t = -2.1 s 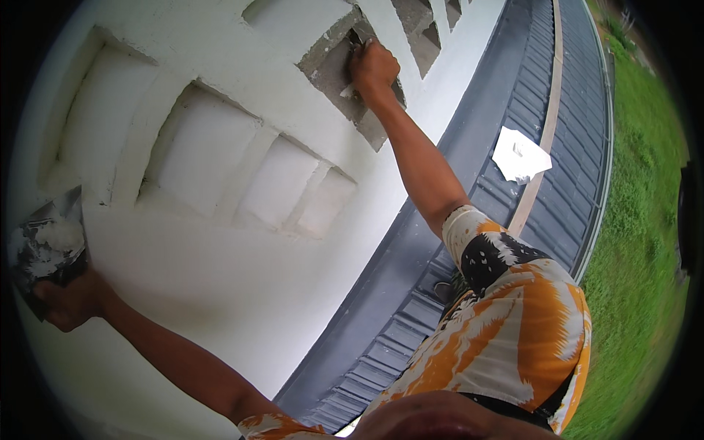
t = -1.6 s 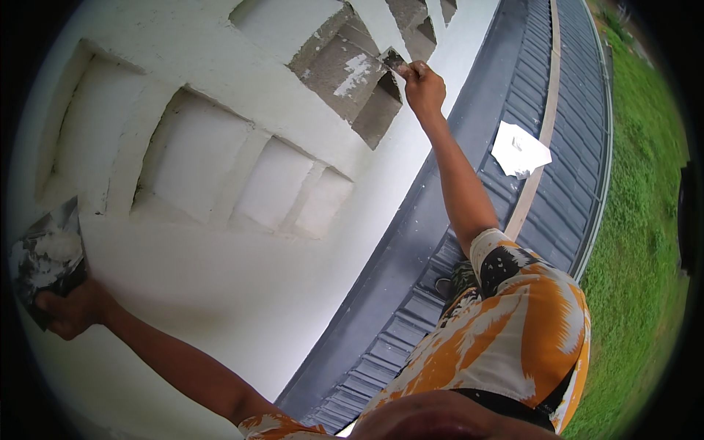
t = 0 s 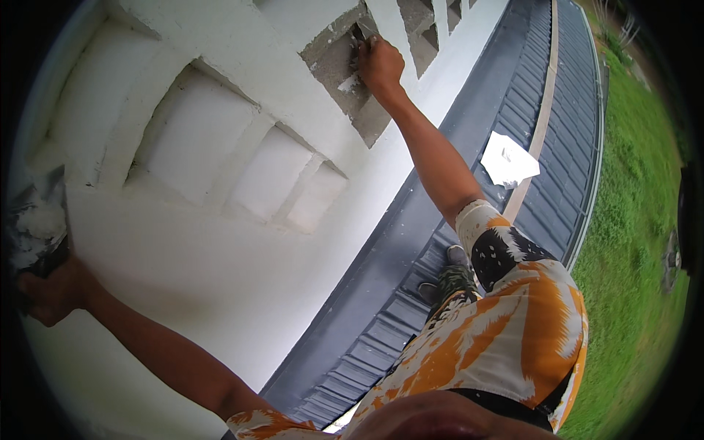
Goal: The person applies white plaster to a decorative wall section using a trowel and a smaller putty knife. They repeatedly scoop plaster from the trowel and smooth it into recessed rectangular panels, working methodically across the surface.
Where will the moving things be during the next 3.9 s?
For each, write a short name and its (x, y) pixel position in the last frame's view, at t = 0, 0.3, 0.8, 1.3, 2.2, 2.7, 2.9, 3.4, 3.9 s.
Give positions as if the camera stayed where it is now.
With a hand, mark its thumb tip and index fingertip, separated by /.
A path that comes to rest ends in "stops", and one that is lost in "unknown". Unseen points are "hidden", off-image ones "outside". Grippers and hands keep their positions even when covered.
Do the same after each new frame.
wide metal plastering trowel: (39, 229) (38, 232) (31, 233) (230, 221) (47, 290) stops
small putty knife: (360, 36) (393, 63) (381, 48) (389, 156) (346, 34) (392, 72) (358, 51) (399, 60) (366, 58)
right hand: (364, 46)/(374, 49) (392, 69)/(400, 77) (382, 54)/(390, 60) (398, 136)/(405, 160) (348, 48)/(354, 50) (391, 79)/(397, 84) (363, 63)/(370, 65) (398, 72)/(404, 80) (370, 70)/(377, 72)

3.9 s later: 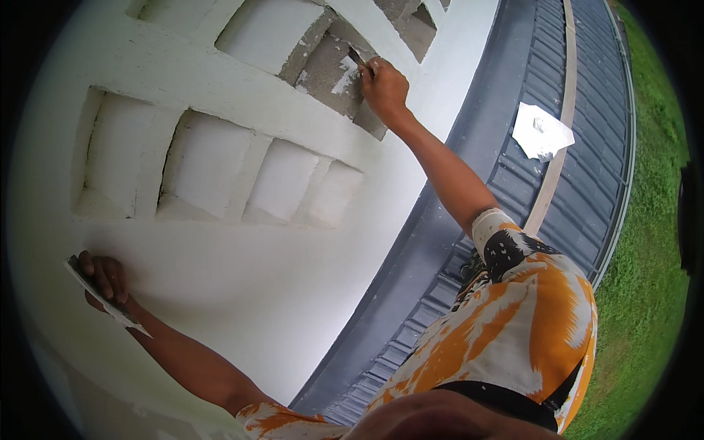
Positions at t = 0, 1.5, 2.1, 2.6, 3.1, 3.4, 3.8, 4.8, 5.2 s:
small putty knife: (356, 57) (396, 75) (391, 46) (407, 49) (361, 44) (386, 64) (364, 56) (370, 53) (317, 63)
right hand: (363, 68)/(371, 68) (406, 82)/(407, 89) (402, 48)/(400, 50) (415, 53)/(416, 54) (365, 51)/(377, 56) (390, 71)/(400, 77) (371, 65)/(375, 59) (380, 59)/(379, 52) (327, 87)/(326, 80)

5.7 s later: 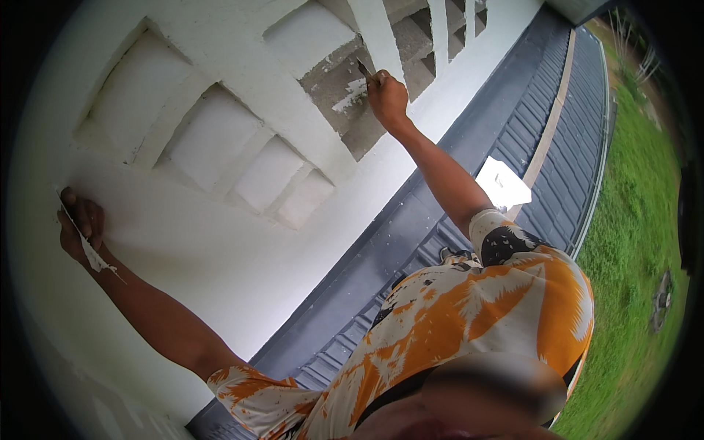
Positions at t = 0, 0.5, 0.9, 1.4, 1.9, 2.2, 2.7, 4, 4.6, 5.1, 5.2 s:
wide metal plastering trowel: (86, 240) (85, 244) (82, 245) (81, 241) (175, 242) (337, 283) (321, 238) (292, 231) (53, 229) hidden hidden
small putty knife: (364, 71) (363, 81) (383, 90) (388, 94) (404, 148) (399, 147) (387, 166) (392, 180) (365, 117) (333, 79) (334, 82)
left hand: (62, 214)/(72, 192) (62, 215)/(71, 191) (62, 220)/(72, 194) (61, 219)/(69, 198) (150, 230)/(162, 218) (323, 280)/(330, 274) (299, 237)/(294, 228) (271, 233)/(263, 225) (31, 230)/(34, 211) unknown
right hand: (371, 81)/(377, 82) (367, 91)/(374, 95) (380, 97)/(387, 104) (387, 104)/(394, 110) (409, 156)/(404, 152) (405, 148)/(403, 154) (400, 168)/(390, 165) (405, 176)/(397, 176) (378, 126)/(369, 115) (344, 95)/(337, 85) (344, 98)/(338, 89)

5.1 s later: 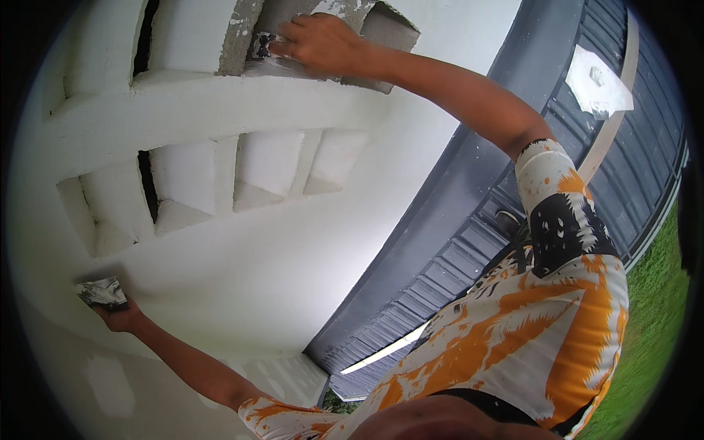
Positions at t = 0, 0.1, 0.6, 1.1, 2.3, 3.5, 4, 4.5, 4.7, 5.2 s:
wide metal plastering trowel: (102, 294) (100, 293) (96, 293) (96, 292) (99, 289) (101, 283) (100, 281) (97, 282) (100, 282) (102, 278)
small putty knife: (267, 46) (272, 47) (277, 36) (272, 39) (277, 46) (272, 44) (280, 21) (286, 12) (295, 8) (293, 0)
right hand: (293, 54)/(278, 48) (297, 55)/(284, 50) (301, 41)/(286, 32) (291, 43)/(284, 34) (301, 51)/(292, 47) (305, 47)/(281, 46) (314, 29)/(287, 26) (318, 19)/(299, 12) (320, 20)/(303, 10) (316, 19)/(290, 6)

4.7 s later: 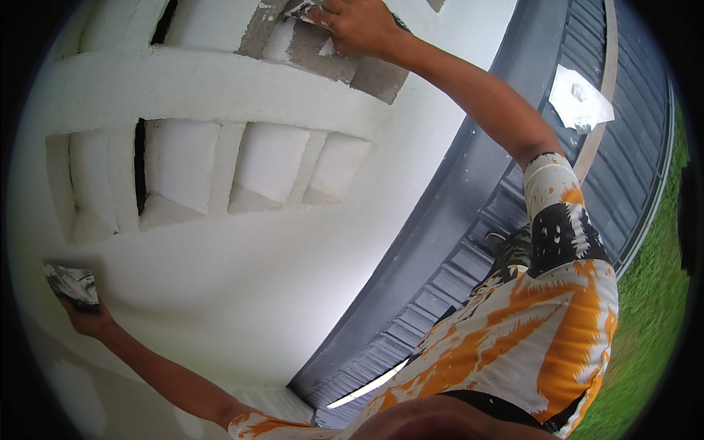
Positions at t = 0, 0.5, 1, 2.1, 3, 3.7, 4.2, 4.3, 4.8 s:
wide metal plastering trowel: (73, 285) (75, 280) (72, 282) (75, 280) (79, 274) (81, 266) (83, 264) (85, 266) (102, 268)
small putty knife: (304, 11) (302, 3) (294, 10) (301, 10) (304, 47) (317, 29) (297, 30) (307, 44) (354, 29)
left hand: (61, 296)/(59, 281) (61, 293)/(62, 279) (59, 291)/(60, 278) (61, 293)/(62, 278) (65, 289)/(67, 274) (67, 284)/(69, 272) (71, 280)/(72, 268) (71, 282)/(72, 269) (93, 282)/(93, 268)
right hand: (326, 24)/(311, 13) (322, 24)/(299, 8) (309, 10)/(295, 3) (317, 17)/(309, 4) (330, 43)/(300, 40) (335, 31)/(315, 25) (329, 36)/(298, 33) (330, 42)/(301, 39) (365, 39)/(356, 40)

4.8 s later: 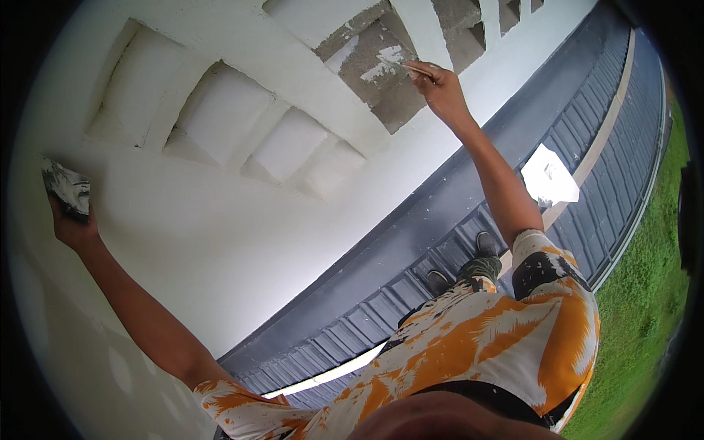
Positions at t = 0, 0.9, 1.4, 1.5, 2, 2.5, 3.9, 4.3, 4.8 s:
wide metal plastering trowel: (68, 189) (378, 187) (387, 174) (375, 175) (333, 174) (382, 171) (359, 195) (193, 217) (69, 187)
small putty knife: (409, 66) (452, 145) (431, 154) (433, 169) (429, 181) (421, 160) (406, 187) (413, 125) (384, 28)
left hand: (54, 201)/(58, 186) (351, 184)/(355, 169) (352, 166)/(354, 156) (343, 168)/(346, 158) (305, 180)/(304, 170) (349, 178)/(355, 165) (359, 219)/(359, 209) (172, 235)/(170, 221) (56, 203)/(53, 191)
right hand: (414, 78)/(406, 75) (478, 154)/(462, 150) (469, 148)/(446, 153) (470, 161)/(445, 168) (447, 169)/(435, 170) (443, 160)/(432, 151) (429, 180)/(415, 181) (436, 128)/(415, 127) (394, 46)/(389, 31)

